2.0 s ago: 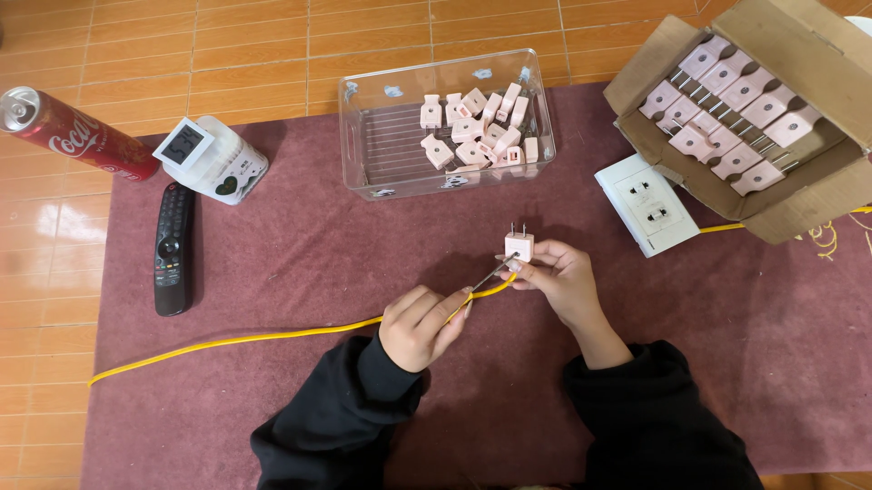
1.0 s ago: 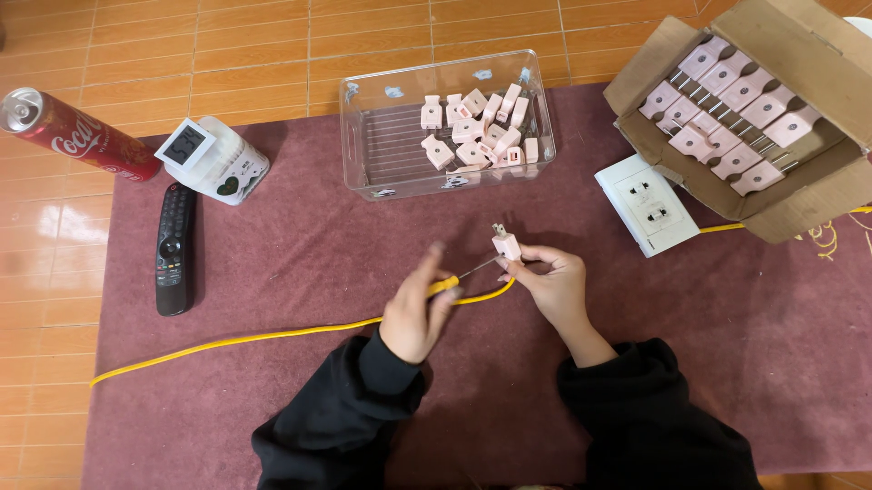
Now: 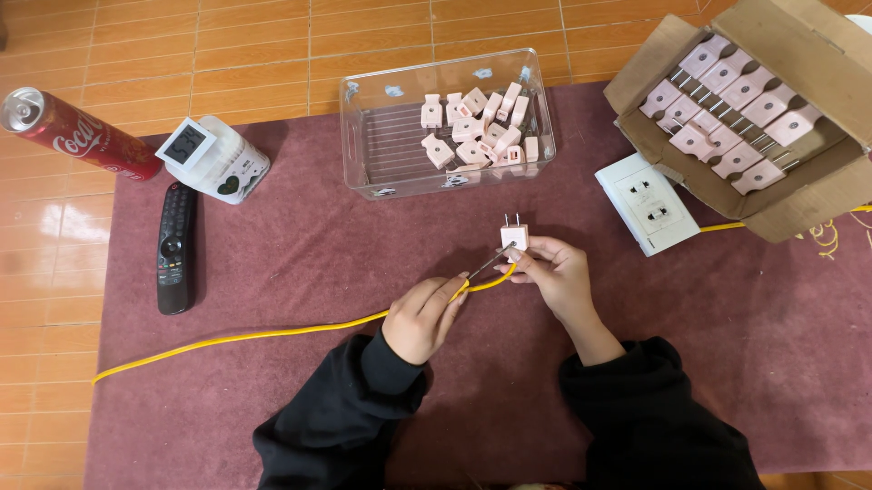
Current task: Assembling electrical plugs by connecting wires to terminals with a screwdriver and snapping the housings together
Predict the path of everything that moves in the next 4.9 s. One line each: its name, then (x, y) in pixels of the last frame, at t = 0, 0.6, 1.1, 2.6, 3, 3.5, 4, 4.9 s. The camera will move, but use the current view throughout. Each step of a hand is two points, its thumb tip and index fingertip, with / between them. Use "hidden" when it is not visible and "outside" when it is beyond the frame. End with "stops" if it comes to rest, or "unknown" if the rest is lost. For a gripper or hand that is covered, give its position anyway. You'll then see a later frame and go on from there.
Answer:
pink plug with yellow cord: (514, 240) (507, 243) (506, 242) (512, 244) (512, 246) (509, 248) (510, 252) (492, 301)
yellow-handled screwdriver: (467, 280) (455, 281) (455, 276) (447, 276) (457, 279) (448, 279) (449, 276) (393, 247)
left hand: (460, 294)/(466, 278) (447, 285)/(446, 277) (456, 283)/(459, 262) (415, 263)/(442, 264) (448, 290)/(464, 280) (437, 296)/(459, 284) (440, 288)/(455, 277) (492, 326)/(481, 276)
right hand: (513, 254)/(514, 240) (506, 260)/(513, 243) (508, 260)/(517, 239) (509, 261)/(523, 239) (515, 265)/(525, 243) (514, 267)/(518, 249) (513, 270)/(521, 249) (491, 297)/(490, 284)

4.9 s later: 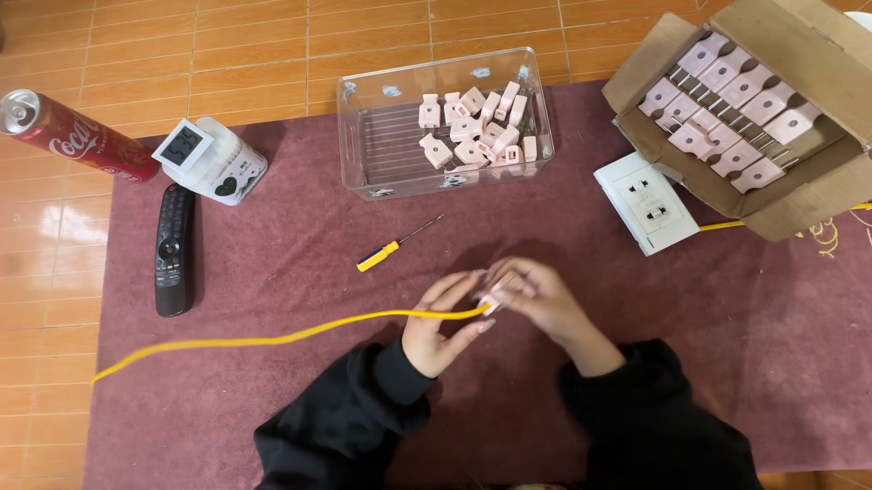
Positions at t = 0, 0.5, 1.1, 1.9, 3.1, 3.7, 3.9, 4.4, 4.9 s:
pink plug with yellow cord: (492, 301) (462, 308) (456, 300) (461, 287) stops
white power socket with yellow cord: (646, 203) (646, 203) (608, 217) (484, 291) stops
left hand: (491, 325)/(481, 275) (469, 316)/(464, 290) (463, 303)/(457, 279) (473, 297)/(460, 273) (479, 326)/(460, 246) (472, 293)/(472, 272) (475, 318)/(472, 273) (478, 324)/(462, 250) (476, 318)/(452, 241)
right hand: (491, 297)/(489, 284) (595, 231)/(668, 198) (581, 247)/(638, 207) (488, 330)/(484, 262) (491, 325)/(488, 248) stops

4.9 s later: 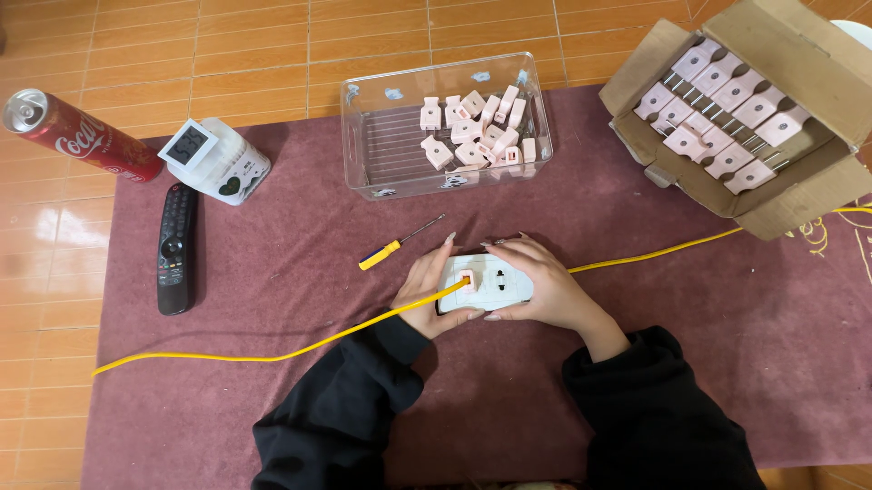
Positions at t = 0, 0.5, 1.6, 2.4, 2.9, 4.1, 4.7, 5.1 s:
left hand: (476, 315)/(452, 239) (478, 317)/(461, 244) (477, 316)/(464, 247) (478, 316)/(464, 249) (478, 317)/(462, 245) (479, 315)/(467, 252) stops

